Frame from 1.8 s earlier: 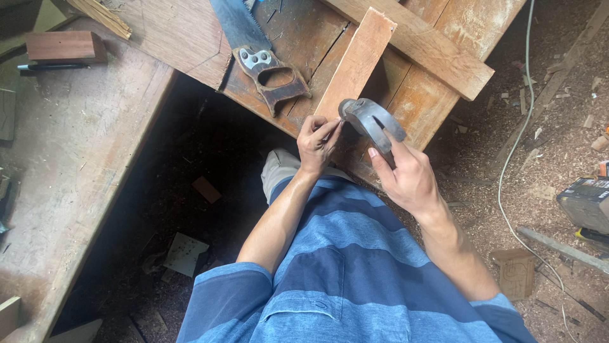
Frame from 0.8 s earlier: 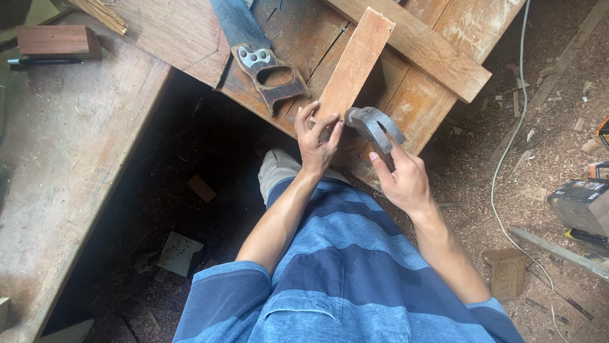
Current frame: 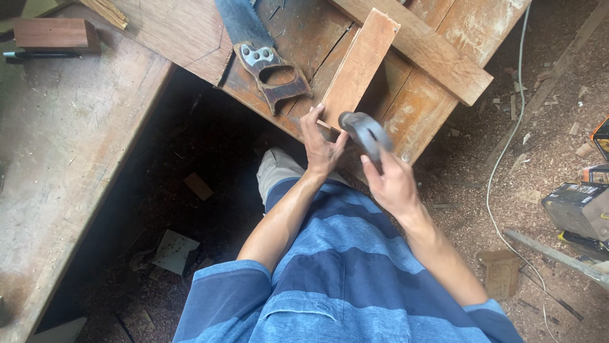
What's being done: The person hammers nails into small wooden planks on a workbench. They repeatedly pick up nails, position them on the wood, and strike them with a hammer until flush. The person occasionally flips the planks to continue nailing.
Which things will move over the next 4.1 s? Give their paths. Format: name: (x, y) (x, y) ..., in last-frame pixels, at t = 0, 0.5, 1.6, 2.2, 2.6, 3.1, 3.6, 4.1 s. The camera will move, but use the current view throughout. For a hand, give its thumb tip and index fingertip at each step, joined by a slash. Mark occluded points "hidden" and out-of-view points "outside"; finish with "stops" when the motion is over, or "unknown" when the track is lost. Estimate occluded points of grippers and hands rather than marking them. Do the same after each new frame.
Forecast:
claw hammer with wooden handle: (373, 146) (385, 143) (410, 151) (416, 143) (379, 155) (374, 152) (379, 151) (369, 158)
small reddish wooden plank assembly: (359, 71) (355, 71) (351, 81) stops
left hand: (345, 130)/(320, 107) (346, 128)/(321, 109) (325, 132)/(305, 102) stops
right hand: (365, 158)/(369, 141) (373, 156)/(382, 131) (374, 176)/(361, 154) (379, 172)/(371, 146) (378, 143)/(364, 149) (374, 142)/(360, 146) (374, 148)/(362, 144) (358, 164)/(360, 162)

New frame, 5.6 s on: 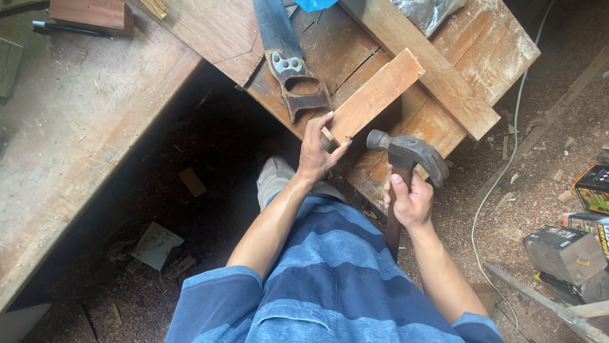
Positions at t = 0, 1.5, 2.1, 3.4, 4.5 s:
claw hammer with wooden handle: (402, 177) (414, 179) (404, 168) (393, 165) (418, 175)
right hand: (396, 176)/(390, 170) (399, 183)/(398, 179) (388, 171)/(394, 154) (377, 169)/(387, 150) (400, 175)/(410, 160)

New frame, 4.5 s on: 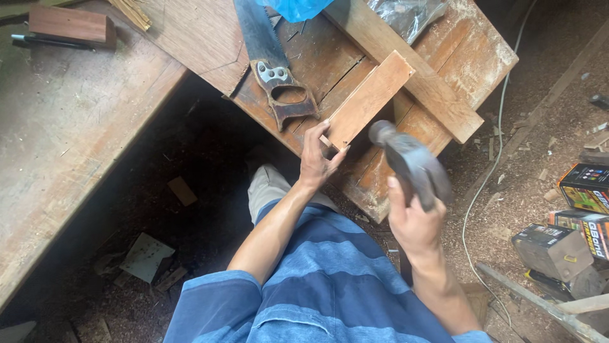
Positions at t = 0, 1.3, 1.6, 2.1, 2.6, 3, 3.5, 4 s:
claw hammer with wooden handle: (412, 181) (411, 182) (389, 171) (407, 163) (412, 177) (397, 182) (394, 190) (401, 179)
small reddish wooden plank assembly: (368, 101) (366, 101) (362, 99) (359, 101) (365, 124) (371, 152) (362, 153) (359, 150)
left hand: (346, 149)/(327, 123) (343, 151)/(325, 127) (343, 148)/(323, 124) (340, 149)/(321, 123) (344, 127)/(333, 101) (397, 137)/(408, 104) (385, 140)/(391, 106) (393, 138)/(393, 95)
right hand: (394, 182)/(404, 166) (386, 183)/(394, 169) (372, 170)/(381, 157) (396, 163)/(399, 163) (404, 168)/(406, 173) (396, 176)/(407, 170) (382, 173)/(402, 161) (393, 172)/(407, 165)

